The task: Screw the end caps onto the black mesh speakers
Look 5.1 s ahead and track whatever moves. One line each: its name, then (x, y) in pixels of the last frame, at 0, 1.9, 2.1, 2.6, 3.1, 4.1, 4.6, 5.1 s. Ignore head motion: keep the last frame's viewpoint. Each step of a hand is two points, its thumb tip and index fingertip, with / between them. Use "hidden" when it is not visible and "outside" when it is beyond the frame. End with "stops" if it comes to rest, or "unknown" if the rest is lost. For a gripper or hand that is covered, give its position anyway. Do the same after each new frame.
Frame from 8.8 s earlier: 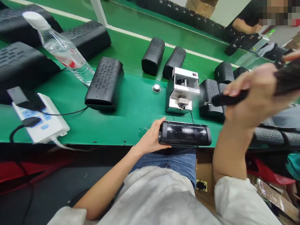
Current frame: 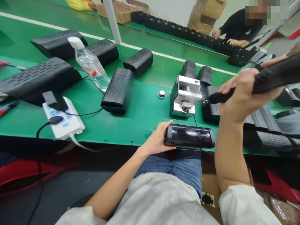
black electric screwdriver: (258, 81) (270, 145) (274, 145) outside (241, 145) (215, 139) (218, 139) (231, 150)
black mesh speaker: (190, 136) (186, 138) (184, 138) (182, 135) (159, 61) (189, 66) (190, 68) (190, 70)
black mesh speaker: (189, 69) (189, 69) (189, 69) (189, 69) (189, 69) (189, 69) (191, 83) (193, 106)
left hand: (176, 149)/(173, 121) (173, 148)/(171, 123) (171, 147)/(170, 123) (166, 143)/(169, 120) (156, 79)/(136, 57) (203, 65)/(198, 62) unknown
right hand: (246, 72)/(272, 65) (247, 134)/(270, 134) (249, 136)/(267, 137) (294, 136)/outside (242, 140)/(236, 136) (216, 135)/(209, 132) (222, 133)/(214, 130) (231, 146)/(226, 141)

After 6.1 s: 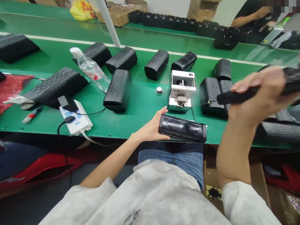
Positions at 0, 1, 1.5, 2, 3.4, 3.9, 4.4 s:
black electric screwdriver: hidden hidden hidden (168, 81) (217, 56) (205, 67) (191, 79)
black mesh speaker: (183, 129) (189, 132) (191, 131) (188, 132) stops
left hand: (169, 140)/(166, 107) (172, 142)/(165, 114) (173, 143)/(167, 116) stops

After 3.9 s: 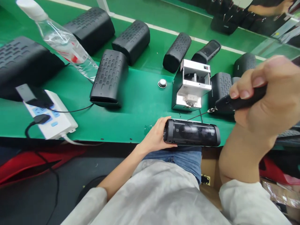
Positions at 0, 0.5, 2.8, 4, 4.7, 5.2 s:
black electric screwdriver: (261, 64) (243, 84) (284, 103) outside (290, 60) outside

